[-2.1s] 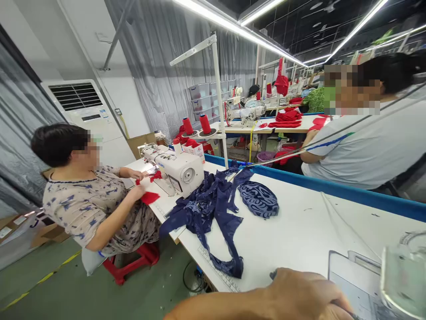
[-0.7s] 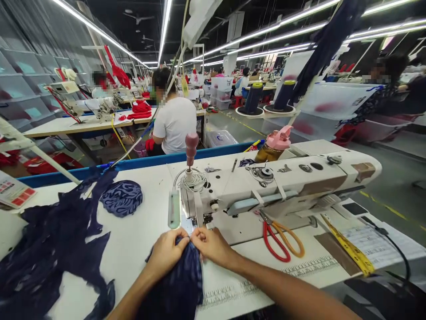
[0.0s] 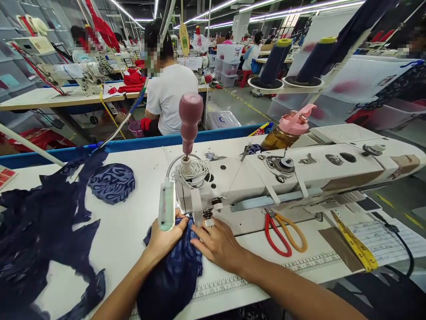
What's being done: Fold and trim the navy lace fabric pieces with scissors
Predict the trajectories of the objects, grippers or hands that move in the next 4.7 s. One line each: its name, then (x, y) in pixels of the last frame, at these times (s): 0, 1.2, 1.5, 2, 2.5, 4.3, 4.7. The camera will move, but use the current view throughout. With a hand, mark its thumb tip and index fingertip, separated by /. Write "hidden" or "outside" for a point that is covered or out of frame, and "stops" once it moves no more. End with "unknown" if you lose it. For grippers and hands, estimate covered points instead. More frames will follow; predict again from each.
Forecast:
navy lace bra cup piece: (172, 276) (176, 264) (174, 268) (174, 267) (176, 263) hidden (188, 233)
right hand: (193, 240)/(192, 226) (193, 232)/(193, 219) (194, 233)/(192, 220) (197, 231)/(193, 222) (215, 214)/(207, 216) (198, 223)/(194, 221) (211, 218)/(203, 217)

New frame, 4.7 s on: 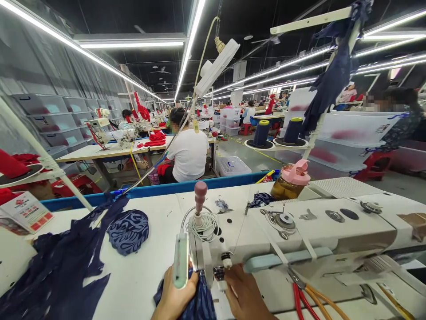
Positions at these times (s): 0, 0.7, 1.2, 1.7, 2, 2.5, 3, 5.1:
navy lace bra cup piece: (198, 304) (193, 314) outside outside outside outside outside outside
red and orange handled scissors: (308, 298) (308, 298) (308, 298) (308, 298) (308, 298) (308, 298) hidden outside
left hand: (195, 269)/(196, 268) (195, 271)/(195, 270) (162, 293)/(159, 306) (179, 314)/outside outside outside outside outside
right hand: (224, 281)/(215, 280) (219, 283)/(215, 294) (212, 298)/(206, 300) outside/(189, 318) outside unknown

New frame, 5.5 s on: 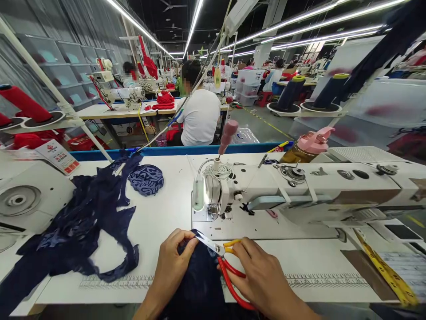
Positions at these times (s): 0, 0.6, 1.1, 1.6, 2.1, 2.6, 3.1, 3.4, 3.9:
navy lace bra cup piece: (198, 280) (190, 269) (195, 266) (191, 257) (193, 267) (196, 271) (200, 275) stops
red and orange handled scissors: (228, 260) (262, 250) (291, 243) stops
left hand: (196, 237)/(197, 243) (186, 231)/(186, 237) (187, 228)/(190, 229) (177, 243)/(185, 237) (190, 242)/(186, 251) (203, 248)/(202, 233) (206, 244)/(204, 249) (202, 246)/(202, 242) (202, 247)/(200, 250)

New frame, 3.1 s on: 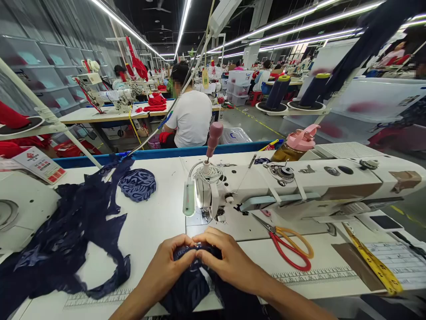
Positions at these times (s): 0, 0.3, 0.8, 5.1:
navy lace bra cup piece: (193, 283) (190, 283) (192, 284) (151, 194)
long navy lace band with wings: (110, 237) (110, 237) (110, 237) (188, 279)
right hand: (201, 251)/(193, 243) (200, 249)/(198, 252) (198, 249)/(198, 252) (237, 271)/(246, 282)

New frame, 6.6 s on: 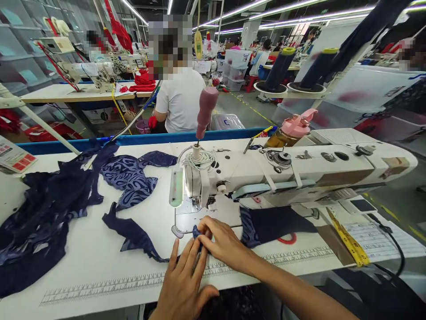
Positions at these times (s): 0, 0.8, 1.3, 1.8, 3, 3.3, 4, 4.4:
long navy lace band with wings: (197, 235) (200, 232) (203, 234) (205, 234) (204, 230) (204, 229) (208, 237) (205, 241)
left hand: (218, 286)/(209, 247) (203, 258)/(206, 244) (208, 269)/(207, 241) (211, 271)/(207, 240) (208, 265)/(207, 239) (208, 268)/(207, 239) (200, 241)/(198, 238) (193, 240)/(196, 247)
right hand: (204, 234)/(202, 232) (202, 221)/(202, 212) (212, 243)/(206, 241) (213, 244)/(206, 236) (214, 244)/(204, 234) (214, 243)/(204, 233) (217, 242)/(207, 234) (215, 236)/(207, 223)

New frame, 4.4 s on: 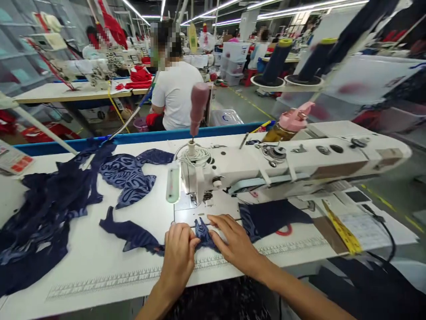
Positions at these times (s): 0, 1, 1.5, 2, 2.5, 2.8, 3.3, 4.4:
long navy lace band with wings: (203, 236) hidden hidden (193, 229) (194, 234) (194, 240) (191, 250) (185, 237)

